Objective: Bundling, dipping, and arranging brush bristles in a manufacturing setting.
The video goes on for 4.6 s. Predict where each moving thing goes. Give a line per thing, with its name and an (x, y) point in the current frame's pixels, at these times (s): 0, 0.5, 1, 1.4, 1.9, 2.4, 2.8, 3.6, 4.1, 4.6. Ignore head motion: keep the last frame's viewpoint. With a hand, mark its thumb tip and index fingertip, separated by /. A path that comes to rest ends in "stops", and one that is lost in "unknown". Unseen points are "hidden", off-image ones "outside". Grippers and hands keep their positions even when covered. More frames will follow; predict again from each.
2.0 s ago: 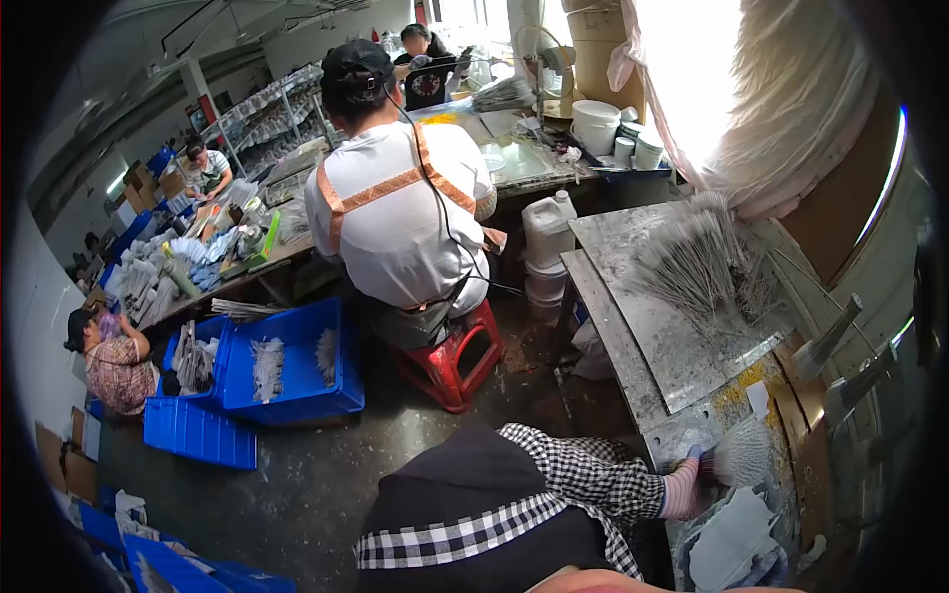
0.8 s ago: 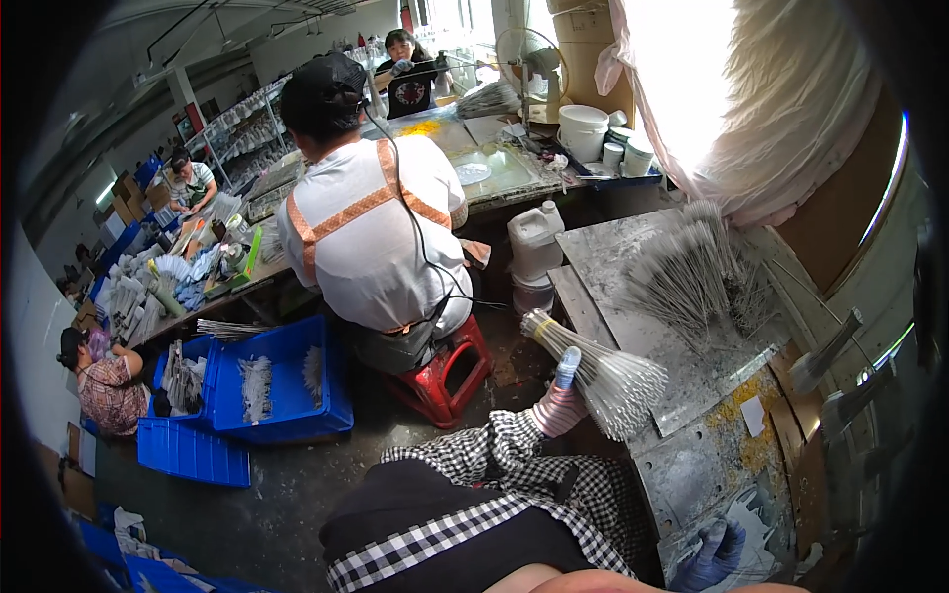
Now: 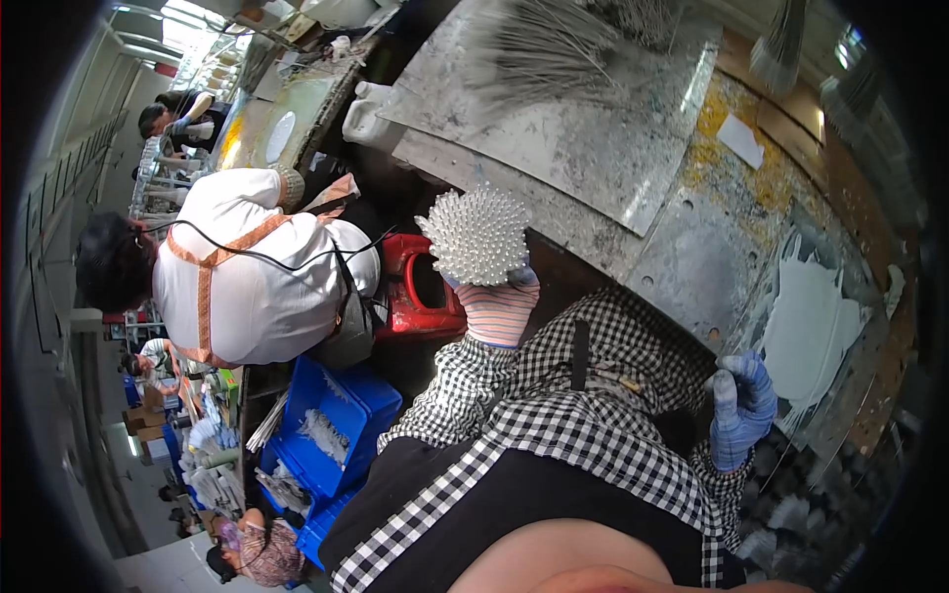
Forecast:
rubber-banded bundle of thin wire brushes: (476, 236) (478, 247) (514, 251) (599, 232) (740, 278) (740, 283) (748, 296) (729, 283) (733, 285) (807, 294)
paint-coated spreading rod: hidden (817, 362) (817, 362) (817, 362) (806, 343) (802, 362) (780, 356) (747, 342) (764, 349) (795, 368)
left hand: (454, 247)/(482, 233) (444, 260)/(474, 226) (452, 254)/(506, 211) (593, 227)/(612, 180) (752, 296)/(756, 232) (749, 295)/(755, 240) (752, 310)/(763, 259) (734, 298)/(745, 246) (733, 289)/(752, 241) (823, 283)/(838, 246)
right hand: (722, 374)/(730, 363) (690, 377)/(698, 367) (691, 386)/(700, 378) (736, 390)/(748, 382) (769, 442)/(768, 441) (762, 456)/(759, 452) (743, 454)/(740, 451) (715, 450)/(716, 447) (730, 449)/(728, 445) (764, 446)/(783, 449)

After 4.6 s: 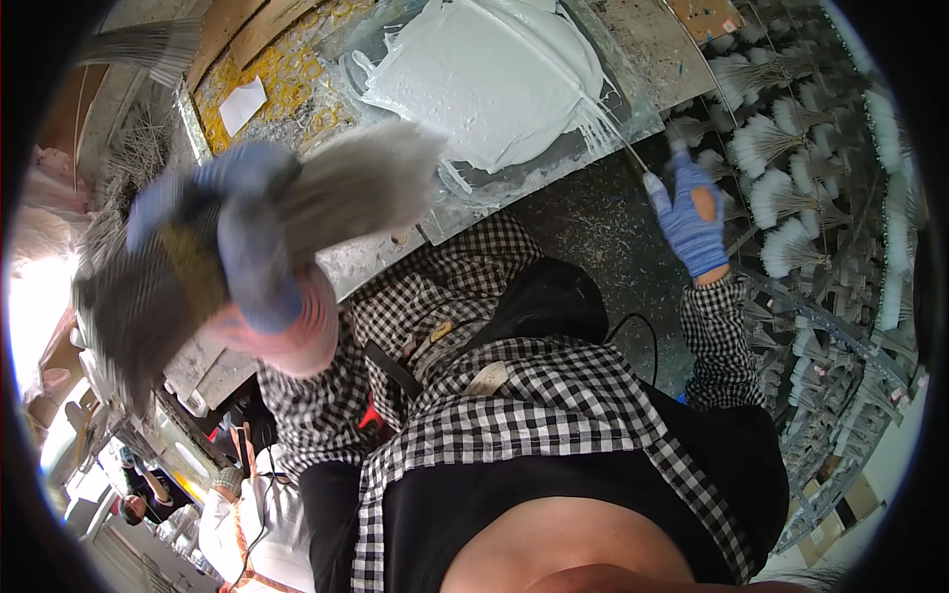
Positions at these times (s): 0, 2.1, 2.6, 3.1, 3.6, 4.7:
rubber-banded bundle of thin wire brushes: (252, 237) (460, 201) (338, 179) (357, 303) (365, 355) (324, 259)
paint-coated spreading rod: (575, 86) (563, 56) stops
left hand: (242, 187)/(189, 149) (371, 190)/(461, 198) (384, 218)/(367, 190) (399, 315)/(385, 276) (396, 368)/(374, 344) (324, 263)/(323, 214)
right hand: (652, 175)/(675, 149) (417, 131)/(393, 120) (427, 277)/(402, 268) (388, 349)/(323, 290) (385, 385)/(348, 366) (314, 282)/(274, 309)

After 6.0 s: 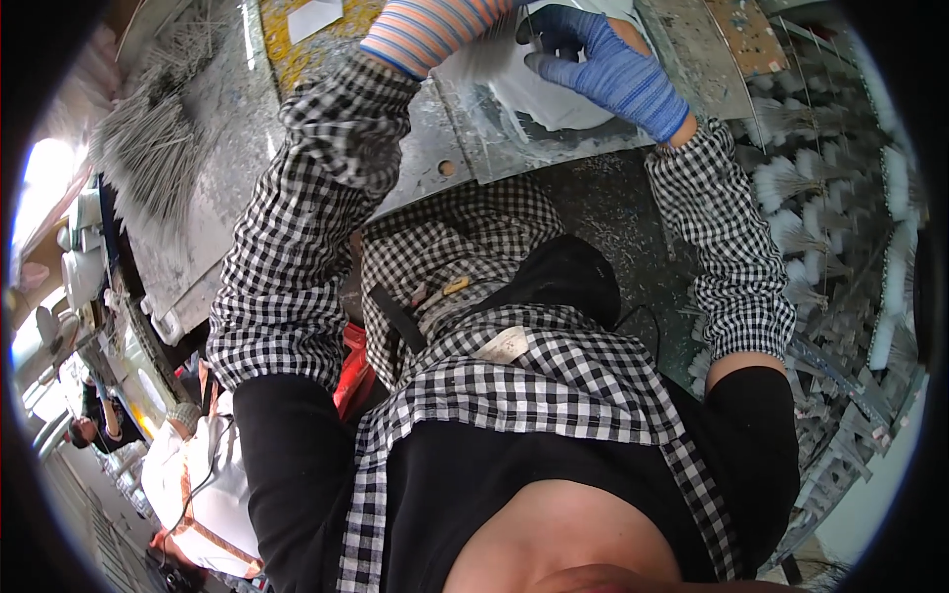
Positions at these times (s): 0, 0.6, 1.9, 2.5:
rubber-banded bundle of thin wire brushes: (486, 44) (617, 36) (56, 160) hidden
left hand: outside (585, 37)/(606, 2) (133, 65)/(137, 60) (97, 98)/(103, 98)
right hand: (535, 67)/(534, 38) (541, 69)/(550, 48) unknown

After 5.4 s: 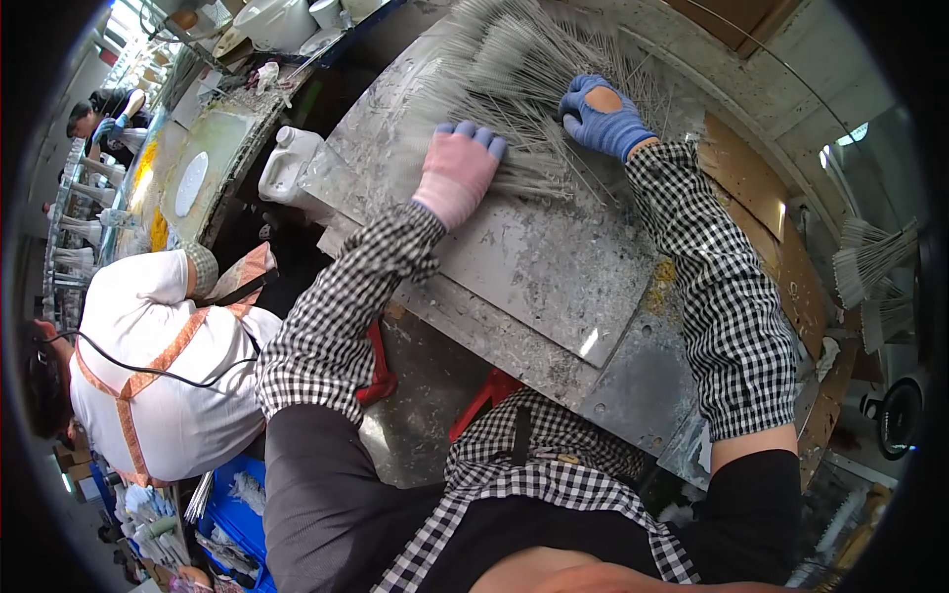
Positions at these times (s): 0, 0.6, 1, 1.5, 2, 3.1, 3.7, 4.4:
loose bunch of thin wire brushes: (489, 166) (476, 200) (459, 238) (463, 268) (477, 275) (442, 288) (566, 413) (700, 355)
left hand: (481, 162)/(494, 143) (467, 201)/(482, 181) (447, 233)/(471, 213) (474, 266)/(483, 254) (479, 281)/(477, 276) (454, 293)/(458, 281) (587, 427)/(604, 402) (677, 379)/(693, 341)
right hand: (568, 116)/(568, 106) (518, 135)/(511, 126) (499, 143)/(489, 134) (513, 158)/(513, 150) (484, 282)/(476, 264) (590, 349)/(588, 343) (625, 406)/(606, 403) (690, 394)/(729, 346)

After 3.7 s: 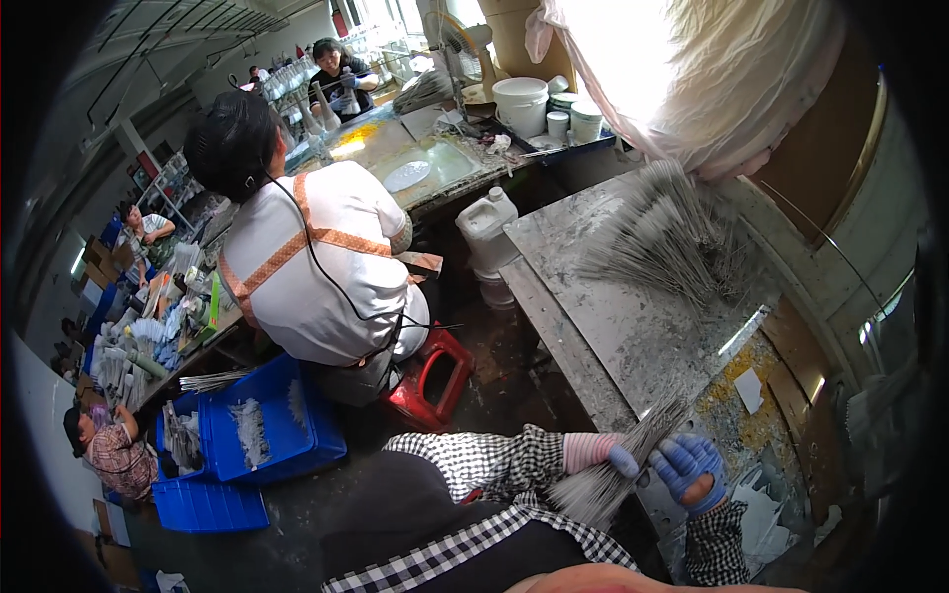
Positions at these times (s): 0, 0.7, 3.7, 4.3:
loose bunch of thin wire brushes: (623, 460) (738, 437) (647, 483) (648, 452)
left hand: (635, 473)/(653, 467) (713, 468)/(733, 448) (557, 481)/(566, 475) (611, 494)/(618, 490)
right hand: (668, 473)/(658, 457) (728, 442)/(762, 407) (631, 556)/(638, 550) (604, 512)/(620, 503)

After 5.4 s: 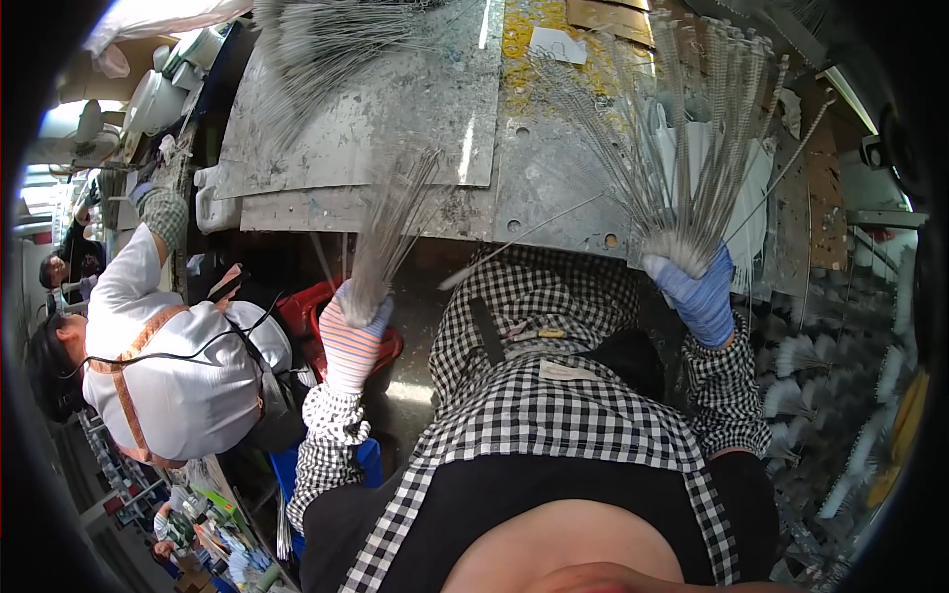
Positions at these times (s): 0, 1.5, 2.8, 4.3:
loose bunch of thin wire brushes: (682, 170) (539, 198) (564, 205) (642, 251)
left hand: (400, 300)/(391, 283) (527, 279)/(519, 256) (559, 276)/(554, 259) (658, 177)/(633, 72)
right hand: (639, 267)/(640, 245) (571, 273)/(567, 261) (576, 276)/(566, 244) (575, 177)/(564, 149)

